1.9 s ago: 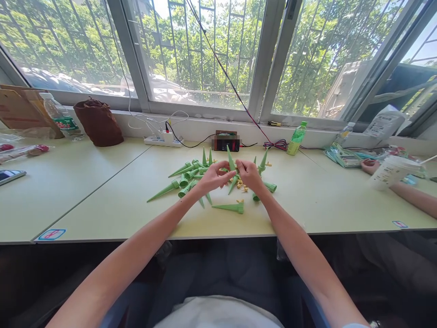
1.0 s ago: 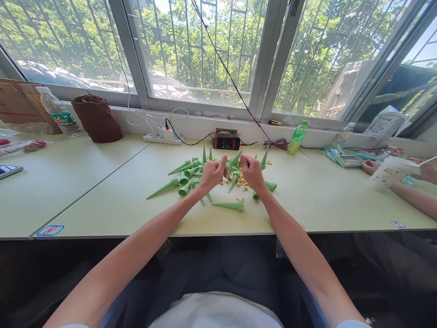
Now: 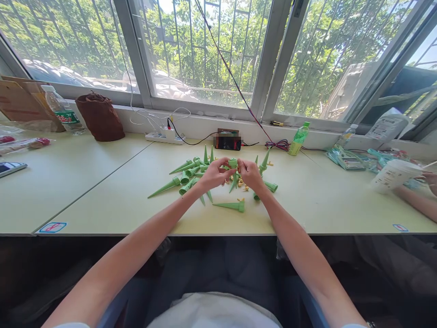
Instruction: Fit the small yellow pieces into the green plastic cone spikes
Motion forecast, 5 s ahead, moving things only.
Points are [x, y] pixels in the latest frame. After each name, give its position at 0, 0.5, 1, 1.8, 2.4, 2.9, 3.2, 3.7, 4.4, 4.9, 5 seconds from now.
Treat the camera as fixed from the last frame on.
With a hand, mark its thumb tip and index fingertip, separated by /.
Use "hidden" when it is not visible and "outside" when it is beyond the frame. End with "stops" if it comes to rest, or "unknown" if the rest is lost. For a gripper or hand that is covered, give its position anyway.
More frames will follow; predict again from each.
left hand: [240, 171]/[234, 168] [237, 167]/[233, 165] [230, 156]/[236, 178] [239, 172]/[238, 171] [237, 178]/[234, 174] [240, 170]/[237, 166] [238, 172]/[235, 168] [235, 161]/[231, 174] [240, 169]/[234, 176] [239, 172]/[233, 170] [239, 171]/[233, 170]

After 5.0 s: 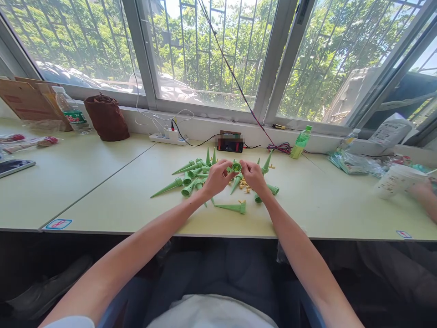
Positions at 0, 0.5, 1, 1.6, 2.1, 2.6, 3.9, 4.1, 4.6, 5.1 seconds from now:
green plastic cone spike: [236, 167] [237, 165] [237, 172] [235, 169] [235, 166] [237, 169] [234, 176] stops
left hand: [241, 173]/[235, 171] [234, 160]/[237, 174] [239, 167]/[234, 176] [239, 174]/[236, 172] [238, 170]/[236, 165] [239, 163]/[235, 167] [240, 167]/[237, 165] stops
right hand: [240, 160]/[245, 173] [241, 159]/[247, 171] [239, 160]/[247, 172] [238, 161]/[245, 173] [241, 159]/[246, 171] [239, 161]/[244, 172] [235, 163]/[239, 177] stops

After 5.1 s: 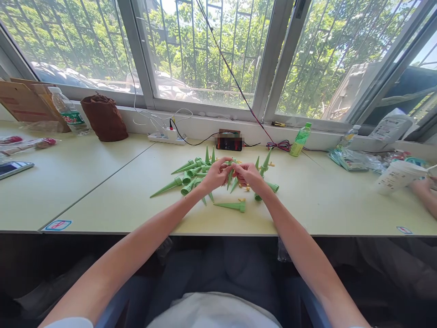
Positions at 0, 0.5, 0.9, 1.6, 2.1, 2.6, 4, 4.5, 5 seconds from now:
green plastic cone spike: [230, 175] [230, 174] [234, 166] [233, 183] [232, 182] [231, 182] [230, 184] [229, 174] [228, 173]
small yellow plastic valve: [234, 162] [233, 161] [236, 169] [240, 180] [237, 180] [236, 181] [235, 179] [234, 174] [233, 173]
left hand: [236, 166]/[234, 163] [236, 165]/[234, 161] [239, 166]/[239, 163] [235, 179]/[236, 176] [234, 178]/[236, 174] [232, 179]/[234, 175] [235, 185]/[234, 177] [231, 178]/[233, 169] [230, 177]/[231, 167]
right hand: [232, 163]/[236, 176] [232, 162]/[237, 176] [244, 153]/[244, 168] [244, 181]/[241, 180] [238, 184]/[238, 181] [238, 186]/[237, 184] [239, 180]/[237, 182] [239, 167]/[239, 169] [239, 165]/[239, 166]

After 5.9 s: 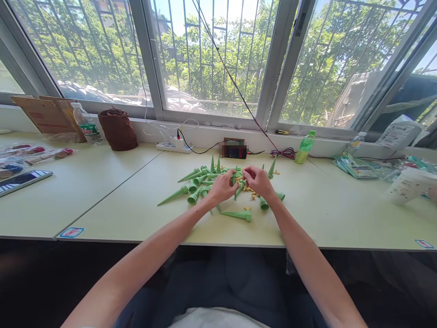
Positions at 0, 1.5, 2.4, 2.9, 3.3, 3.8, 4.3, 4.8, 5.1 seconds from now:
right hand: [243, 172]/[242, 175] [240, 175]/[241, 177] [238, 174]/[246, 185] [238, 175]/[244, 186] [240, 174]/[245, 186] [241, 174]/[245, 185] [240, 177]/[243, 182] [239, 178]/[241, 178] [241, 174]/[246, 184]

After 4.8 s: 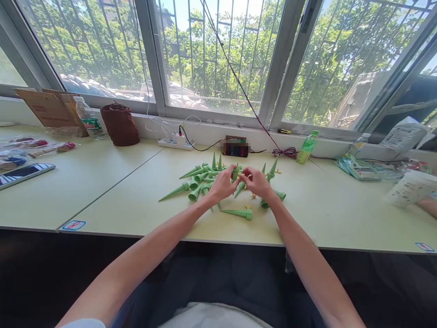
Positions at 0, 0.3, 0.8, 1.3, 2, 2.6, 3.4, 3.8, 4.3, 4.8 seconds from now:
right hand: [241, 176]/[242, 177] [242, 172]/[247, 183] [242, 176]/[243, 179] [242, 173]/[248, 183] stops

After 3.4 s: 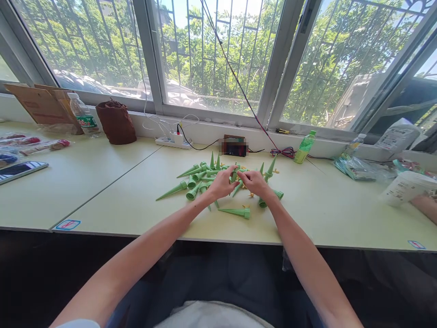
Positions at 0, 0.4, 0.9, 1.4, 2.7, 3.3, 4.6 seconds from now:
left hand: [238, 182]/[239, 168] [238, 182]/[240, 169] [238, 183]/[241, 170] [238, 184]/[242, 172] [237, 185]/[239, 175] [240, 193]/[241, 180] [246, 211]/[247, 207]
right hand: [237, 172]/[249, 182] [237, 172]/[247, 183] [235, 176]/[248, 183] [238, 179]/[248, 184] [247, 169]/[249, 176] [245, 175]/[245, 177] [245, 177]/[246, 178]

